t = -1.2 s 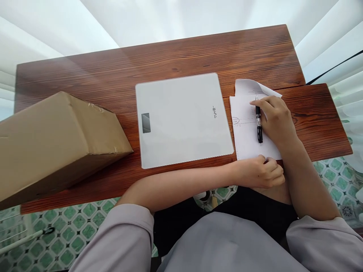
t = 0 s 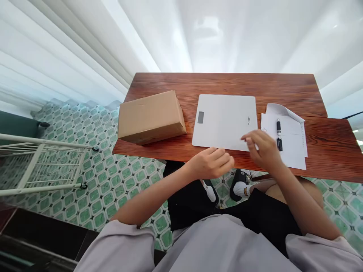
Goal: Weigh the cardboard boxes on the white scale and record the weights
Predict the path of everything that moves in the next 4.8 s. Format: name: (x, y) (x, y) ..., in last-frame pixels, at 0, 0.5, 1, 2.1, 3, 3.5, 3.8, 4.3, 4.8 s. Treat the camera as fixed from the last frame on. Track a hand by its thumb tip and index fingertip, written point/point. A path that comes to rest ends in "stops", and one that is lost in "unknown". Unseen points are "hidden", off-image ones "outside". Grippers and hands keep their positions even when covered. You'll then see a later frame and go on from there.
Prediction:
brown cardboard box: (151, 118) (151, 118) (151, 118) (154, 117) (171, 96) (229, 94) (236, 104) (236, 109) (236, 109)
left hand: (228, 162)/(229, 161) (181, 160)/(182, 164) (164, 153)/(165, 160) (124, 129)/(121, 119) (131, 106)/(127, 91) (195, 98)/(190, 82) (206, 107)/(201, 92) (208, 112)/(204, 98) (210, 112)/(205, 99)
right hand: (248, 139)/(243, 141) (205, 157)/(212, 165) (195, 150)/(202, 158) (170, 114)/(179, 101) (200, 92)/(206, 76) (265, 101)/(271, 82) (269, 108)/(273, 94) (266, 113)/(270, 100) (267, 113)/(271, 100)

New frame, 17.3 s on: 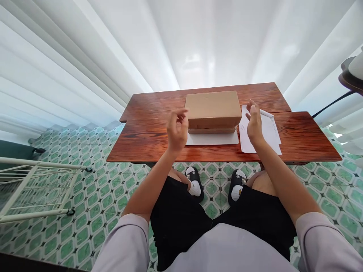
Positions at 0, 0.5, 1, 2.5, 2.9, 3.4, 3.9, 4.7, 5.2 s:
brown cardboard box: (213, 111) (213, 111) (208, 107) (144, 124) stops
black and silver pen: hidden hidden (248, 125) (248, 125) (248, 125) (248, 125) (254, 121) (263, 118) (262, 118)
right hand: (253, 106)/(247, 101) (237, 105)/(233, 100) (231, 103)/(226, 96) (161, 114)/(168, 107) (198, 95)/(197, 93) (251, 119)/(255, 119) (256, 120)/(250, 119) (247, 121)/(252, 127) (247, 122)/(251, 128)

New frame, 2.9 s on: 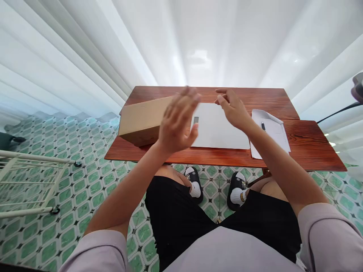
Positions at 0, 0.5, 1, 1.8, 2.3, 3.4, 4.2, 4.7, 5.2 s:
black and silver pen: (263, 127) (263, 127) (271, 128) (281, 125) (278, 125) (281, 132) (272, 133) stops
left hand: (198, 121)/(198, 98) (255, 169)/(268, 163) (250, 172)/(262, 166) (249, 173)/(262, 166) (249, 172)/(262, 166) (248, 172)/(262, 166) (251, 171)/(262, 167) (226, 152)/(238, 142) (109, 114)/(102, 103)
right hand: (219, 96)/(215, 93) (262, 125)/(267, 125) (268, 125)/(261, 124) (259, 126)/(263, 133) (259, 127)/(262, 133) (273, 123)/(271, 123) (277, 128)/(266, 121) (236, 109)/(231, 101) (181, 104)/(185, 98)

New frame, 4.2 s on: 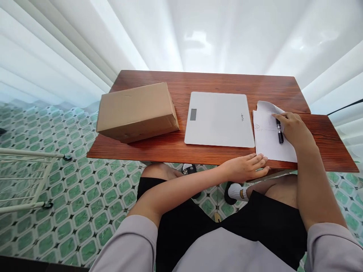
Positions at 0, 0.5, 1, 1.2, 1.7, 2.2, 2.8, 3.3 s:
brown cardboard box: (137, 112) (137, 112) (137, 112) (139, 113) (140, 114) (163, 79) (236, 98) (236, 105)
left hand: (254, 173)/(267, 168) (228, 154)/(244, 142) (75, 105)/(66, 89) (88, 113)/(87, 104) (102, 117)/(101, 106) (112, 80)/(108, 61) (204, 95)/(200, 79) (204, 104)/(201, 89)
right hand: (285, 124)/(272, 115) (243, 100)/(237, 90) (174, 93)/(179, 86) (165, 98)/(176, 90) (165, 106)/(169, 96) (204, 74)/(199, 64) (272, 102)/(260, 94) (269, 108)/(259, 100)

